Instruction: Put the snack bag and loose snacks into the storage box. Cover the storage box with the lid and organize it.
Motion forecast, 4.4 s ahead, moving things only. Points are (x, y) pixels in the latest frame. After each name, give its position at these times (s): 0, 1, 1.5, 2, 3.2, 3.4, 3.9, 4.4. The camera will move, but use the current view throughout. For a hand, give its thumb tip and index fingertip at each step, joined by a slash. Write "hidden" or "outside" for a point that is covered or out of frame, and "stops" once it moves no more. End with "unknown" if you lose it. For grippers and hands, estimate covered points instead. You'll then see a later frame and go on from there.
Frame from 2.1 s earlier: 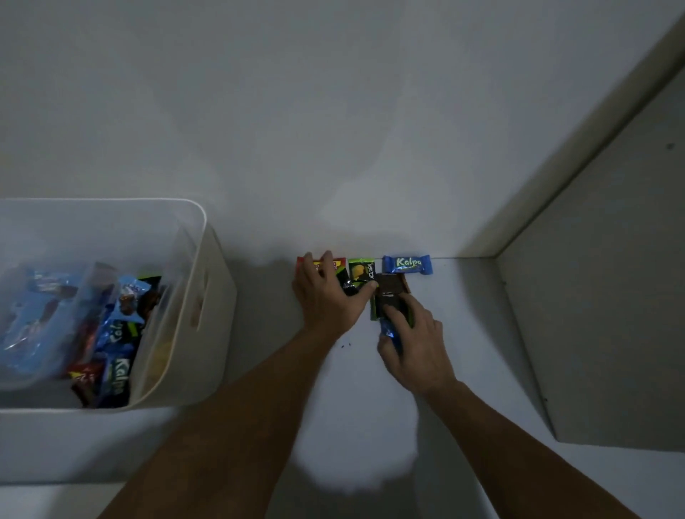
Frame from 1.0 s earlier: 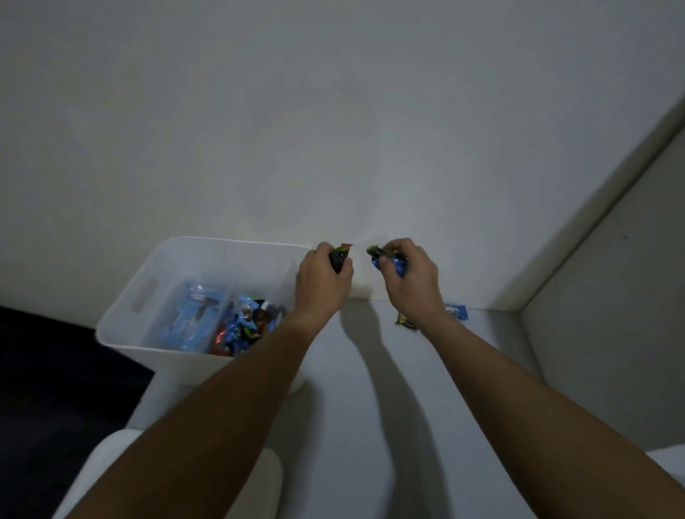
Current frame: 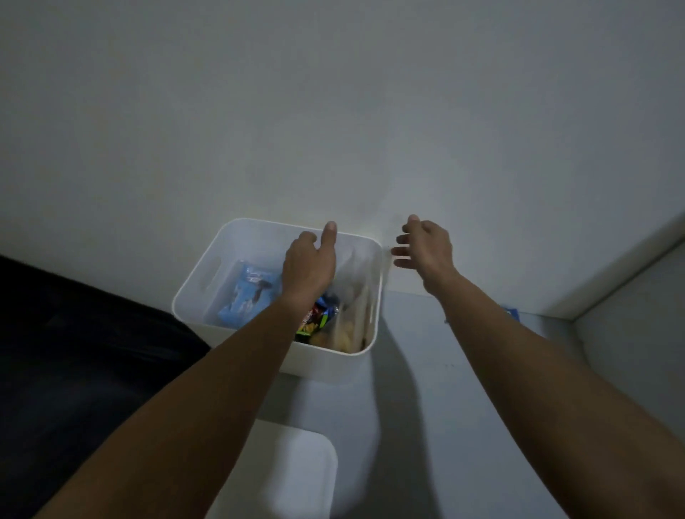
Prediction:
white box lid: (276, 474) (276, 474) (276, 474) (276, 474) (276, 474) (276, 474) outside (199, 475)
green and black snack packet: (459, 313) (461, 310) (448, 320) (434, 331) hidden hidden hidden hidden
blue Kalpa and brown snack packets: (512, 315) (486, 318) (478, 340) (459, 342) (310, 308) stops
left hand: (329, 222)/(321, 243) (477, 349)/(467, 322) (471, 351)/(472, 342) (442, 344)/(436, 334) (192, 306)/(187, 303) (179, 361)/(180, 362) (163, 461)/(150, 466) (102, 392)/(114, 398)
right hand: (413, 218)/(402, 233) (502, 335)/(498, 310) (484, 347)/(483, 328) (472, 349)/(475, 339) (350, 275)/(351, 286) (348, 337)/(346, 354) (294, 505)/(300, 506) (329, 434)/(338, 408)

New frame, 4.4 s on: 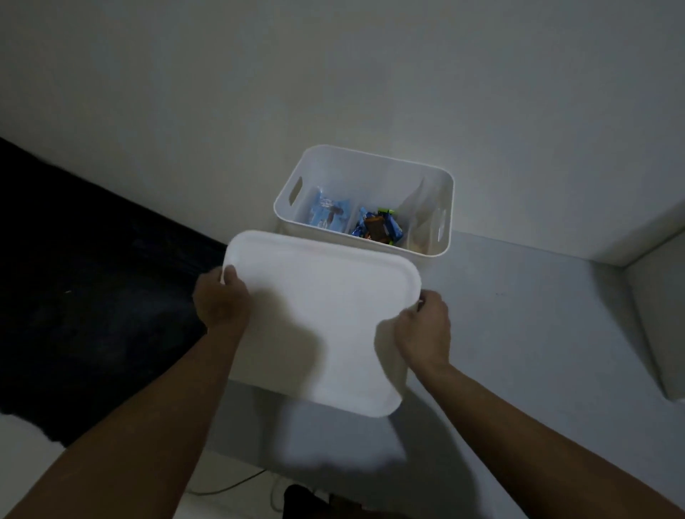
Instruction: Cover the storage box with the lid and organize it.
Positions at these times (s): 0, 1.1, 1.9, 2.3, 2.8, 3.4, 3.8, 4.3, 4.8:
white box lid: (319, 319) (371, 194) (374, 205) (377, 208) stops
left hand: (225, 267)/(229, 278) (291, 165)/(290, 164) (309, 175)/(303, 172) (303, 179)/(300, 180) (366, 214)/(332, 195) (356, 186)/(326, 161) (355, 186)/(330, 168) (381, 177)/(386, 157) (377, 178)/(378, 156)
right hand: (411, 313)/(416, 297) (451, 192)/(457, 194) (459, 208)/(462, 199) (454, 215)/(467, 204) (417, 224)/(438, 216) (407, 217)/(435, 201) (411, 187)/(448, 175) (406, 186)/(426, 165) (407, 186)/(426, 166)

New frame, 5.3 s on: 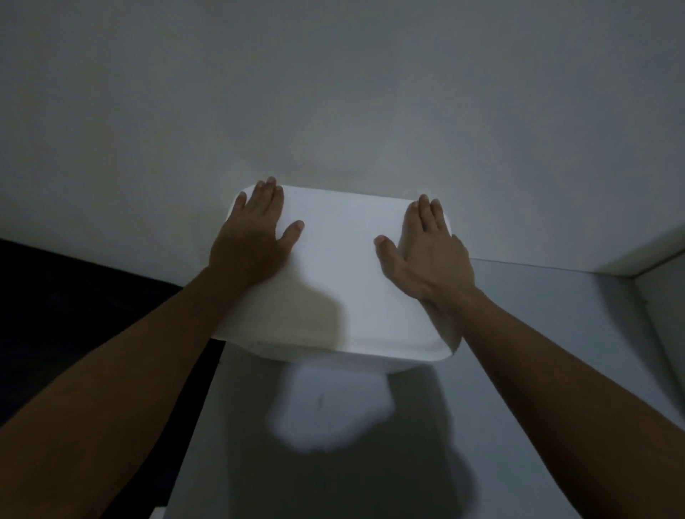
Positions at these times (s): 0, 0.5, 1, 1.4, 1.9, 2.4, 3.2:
white storage box: (332, 360) (332, 360) (332, 360) (325, 360) (331, 353) (344, 337) (360, 348)
white box lid: (337, 271) (337, 271) (337, 271) (334, 269) (339, 264) (354, 252) (360, 254)
left hand: (295, 223)/(276, 196) (305, 264)/(279, 234) (311, 276)/(293, 252) (218, 257)/(223, 262) (230, 247)/(234, 250) (246, 239)/(253, 257) (307, 298)/(253, 282)
right hand: (382, 237)/(416, 204) (379, 273)/(403, 242) (398, 290)/(411, 278) (453, 287)/(450, 269) (463, 277)/(463, 253) (473, 260)/(476, 239) (564, 343)/(554, 346)

